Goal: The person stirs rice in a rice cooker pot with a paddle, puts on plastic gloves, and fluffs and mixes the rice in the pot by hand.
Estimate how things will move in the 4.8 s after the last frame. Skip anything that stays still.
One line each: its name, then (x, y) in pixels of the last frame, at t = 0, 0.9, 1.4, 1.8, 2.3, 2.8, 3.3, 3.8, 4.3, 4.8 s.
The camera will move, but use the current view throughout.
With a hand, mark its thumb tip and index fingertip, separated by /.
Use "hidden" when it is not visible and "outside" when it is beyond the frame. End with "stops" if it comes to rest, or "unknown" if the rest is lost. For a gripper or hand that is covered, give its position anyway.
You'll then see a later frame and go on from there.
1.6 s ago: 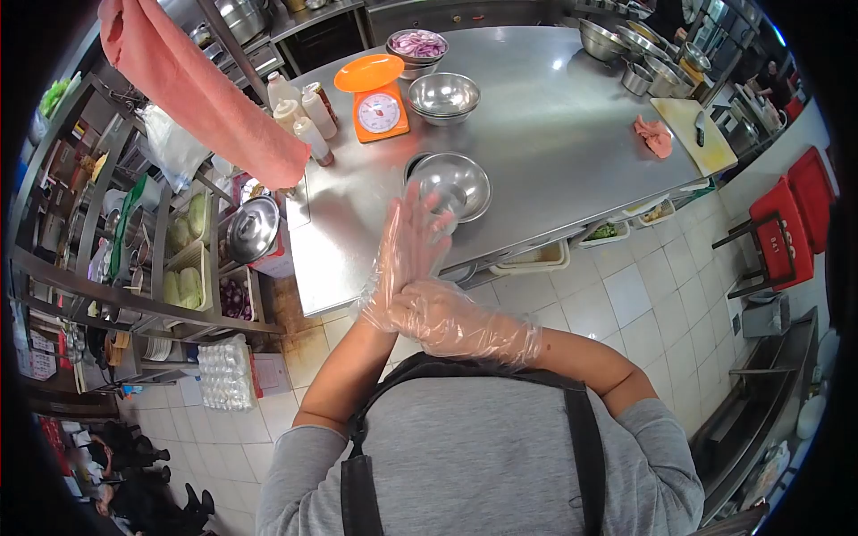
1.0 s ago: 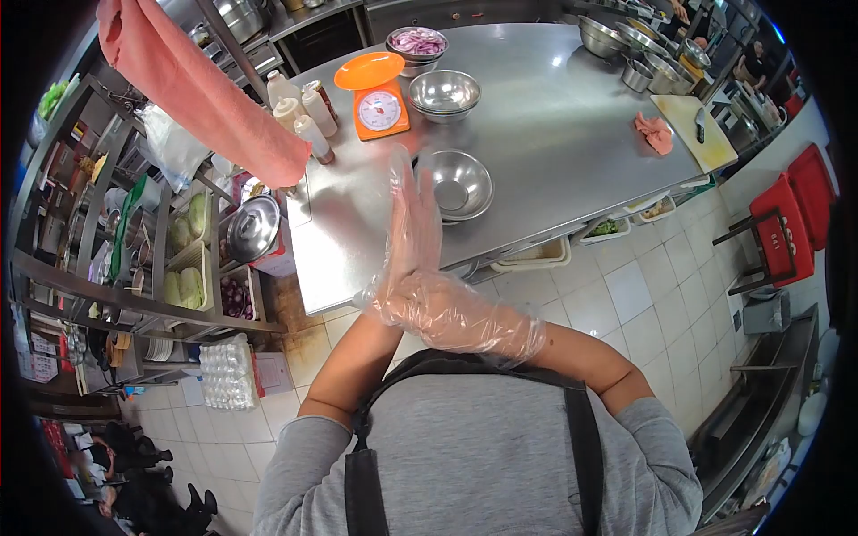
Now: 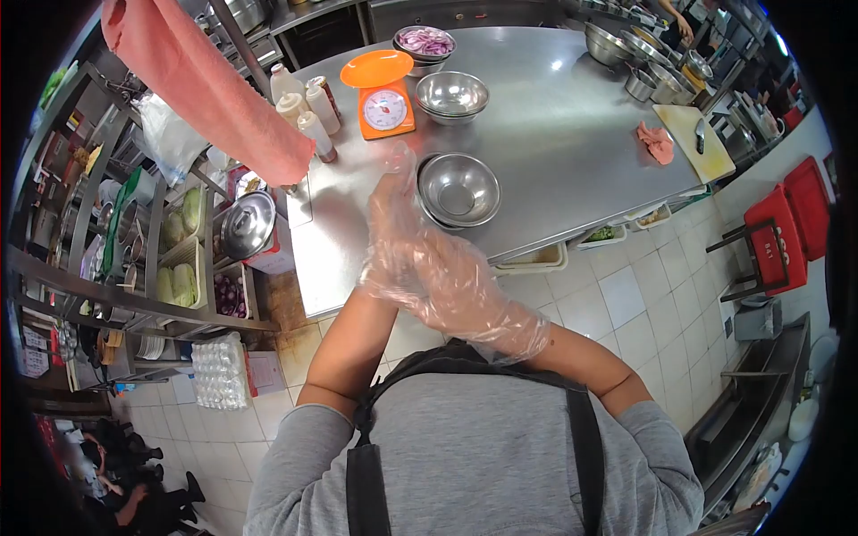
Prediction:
translucent squeeze bottle of oil: (316, 137) (316, 137) (316, 137) (314, 133) (521, 142) (473, 139) (534, 175) (353, 148) (484, 197) hidden
left hand: (401, 166)/(404, 148) (342, 163)/(339, 147) (354, 118)/(342, 113) (334, 129)/(303, 128) (485, 136)/(530, 118) (460, 158)/(484, 129) (489, 168)/(529, 157) (369, 153)/(342, 138) (591, 294)/(579, 228) outside
right hand: (407, 277)/(400, 247) (430, 251)/(422, 226) (480, 274)/(472, 254) (695, 255)/(687, 273) (607, 175)/(564, 158) (587, 177)/(545, 157) (590, 200)/(552, 179) (626, 220)/(592, 194) (648, 332)/(629, 282) unknown

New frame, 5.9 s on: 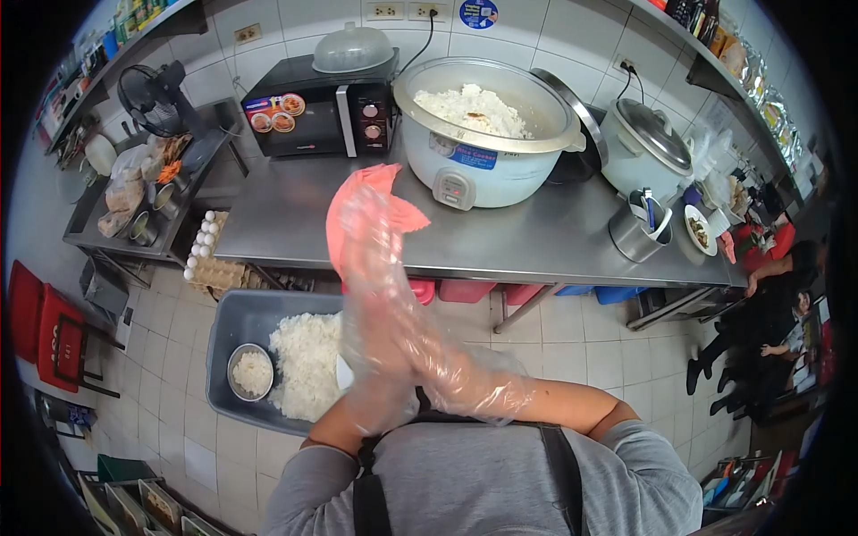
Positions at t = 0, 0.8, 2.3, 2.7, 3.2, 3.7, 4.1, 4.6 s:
small clump of scorched rice: (475, 117) (475, 117) (512, 99) (506, 94) (511, 95) (494, 89) (500, 93) (498, 83)
left hand: (359, 283)/(363, 206) (602, 197)/(596, 197) (525, 86)/(517, 88) (516, 82)/(507, 83) (520, 83)/(514, 84) (506, 76)/(494, 80) (513, 79)/(497, 80) (512, 70)/(499, 74)
right hand: (407, 365)/(384, 328) (623, 110)/(618, 81) (525, 87)/(519, 79) (520, 88)/(518, 78) (524, 88)/(523, 80) (530, 86)/(525, 78) (523, 92)/(516, 87) (535, 68)/(527, 70)

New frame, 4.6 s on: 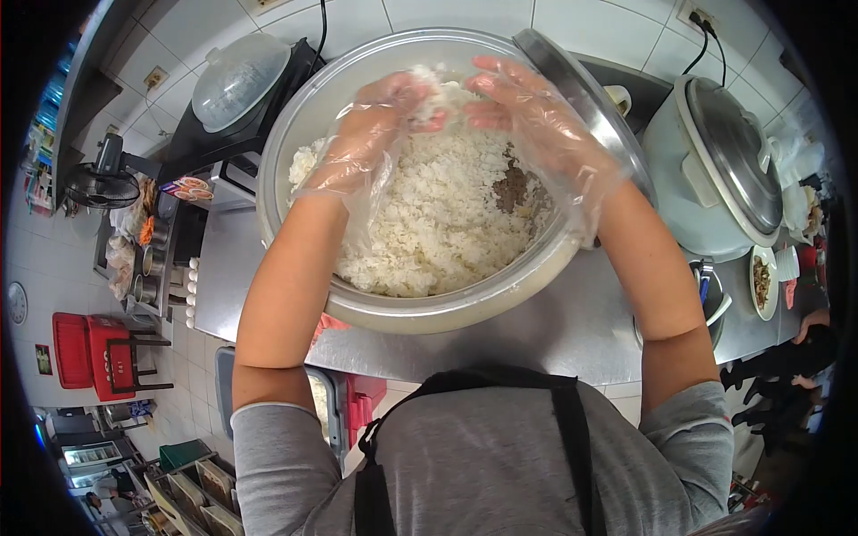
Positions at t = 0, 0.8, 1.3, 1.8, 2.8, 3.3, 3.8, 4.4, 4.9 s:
small clump of scorched rice: (429, 96) (553, 64) (556, 63) (556, 68) (544, 71) (539, 76) (543, 80) (548, 78) (540, 81)
left hand: (432, 85)/(422, 82) (485, 177)/(479, 179) (493, 123)/(483, 130) (473, 159)/(453, 152) (467, 116)/(468, 91) (472, 145)/(481, 125) (463, 184)/(449, 170) (500, 160)/(501, 139) (504, 183)/(503, 156)
right hand: (485, 70)/(473, 71) (545, 44)/(523, 50) (551, 48)/(524, 52) (549, 50)/(528, 55) (524, 71)/(509, 54) (518, 63)/(506, 71) (522, 69)/(505, 72) (519, 71)/(518, 67) (517, 94)/(510, 64)

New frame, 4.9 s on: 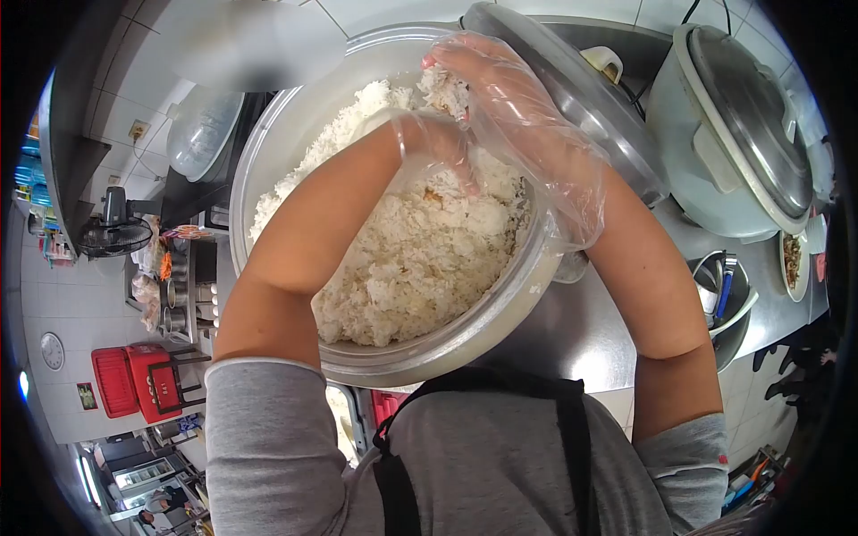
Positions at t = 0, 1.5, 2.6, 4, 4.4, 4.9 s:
clear plastic bowl: (204, 135) (204, 135) (204, 135) (208, 150) (144, 190) (229, 320)
small clump of scorched rice: (445, 91) (410, 100) (426, 98) (406, 98) (151, 169) (265, 323)
large chunk of browned rice crust: hidden (352, 262) (313, 216) (329, 235) stops
left hand: (474, 193)/(477, 156) (331, 288)/(346, 231) (361, 265)/(373, 239) (182, 125)/(164, 121) (114, 220)/(128, 194) (243, 315)/(238, 313)
right hand: (448, 100)/(434, 62) (484, 102)/(421, 79) (495, 104)/(427, 78) (416, 90)/(414, 75) (150, 180)/(143, 157) (247, 235)/(245, 196)

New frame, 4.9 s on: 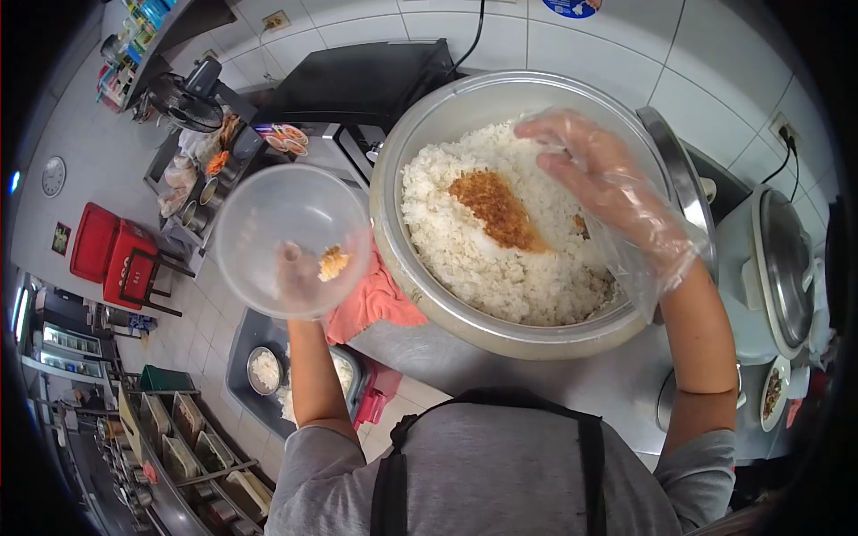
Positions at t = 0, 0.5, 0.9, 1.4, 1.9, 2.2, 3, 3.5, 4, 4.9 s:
clear plastic bowl: (294, 241) (338, 247) (357, 243) stops
large chunk of browned rice crust: (496, 209) (491, 191) (593, 172) (595, 157) (580, 179) (562, 166) (580, 168) (562, 166) (556, 183) (579, 156)
left hand: (315, 243)/(308, 238) (288, 262)/(292, 259) (366, 175)/(362, 154) (614, 194)/(605, 142) (576, 162)/(580, 139) (535, 131)/(534, 121) (575, 167)/(578, 144) (564, 139)/(562, 114) (540, 132)/(545, 118) (574, 139)/(554, 121)
right hand: (539, 166)/(527, 136) (498, 210)/(489, 175) (614, 145)/(595, 122) (622, 117)/(585, 118) (585, 149)/(572, 127) (580, 182)/(574, 148) (623, 177)/(575, 140) (573, 188)/(572, 143) (565, 181)/(558, 146) (593, 181)/(593, 123)

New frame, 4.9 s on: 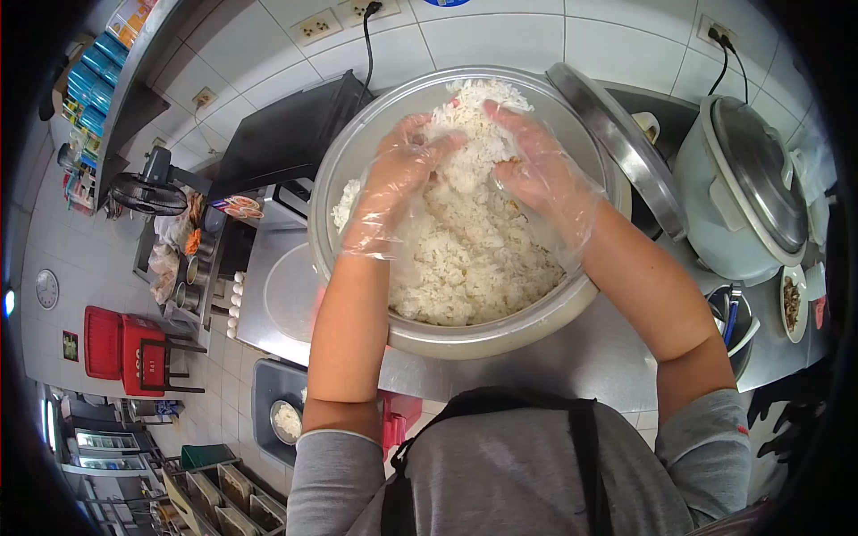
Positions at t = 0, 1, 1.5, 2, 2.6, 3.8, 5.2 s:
large chunk of browned rice crust: (476, 145) (475, 142) (459, 136) (471, 129) (469, 125) (461, 154) (321, 304)
left hand: (456, 132)/(439, 121) (460, 137)/(441, 121) (410, 130)/(407, 124) (448, 122)/(425, 114) (422, 131)/(410, 113) (467, 135)/(429, 129) (284, 281)/(273, 270)
right hand: (494, 164)/(474, 109) (476, 132)/(467, 118) (481, 118)/(464, 111) (486, 116)/(472, 112) (493, 115)/(478, 106) (506, 84)/(451, 95) (454, 153)/(458, 144)

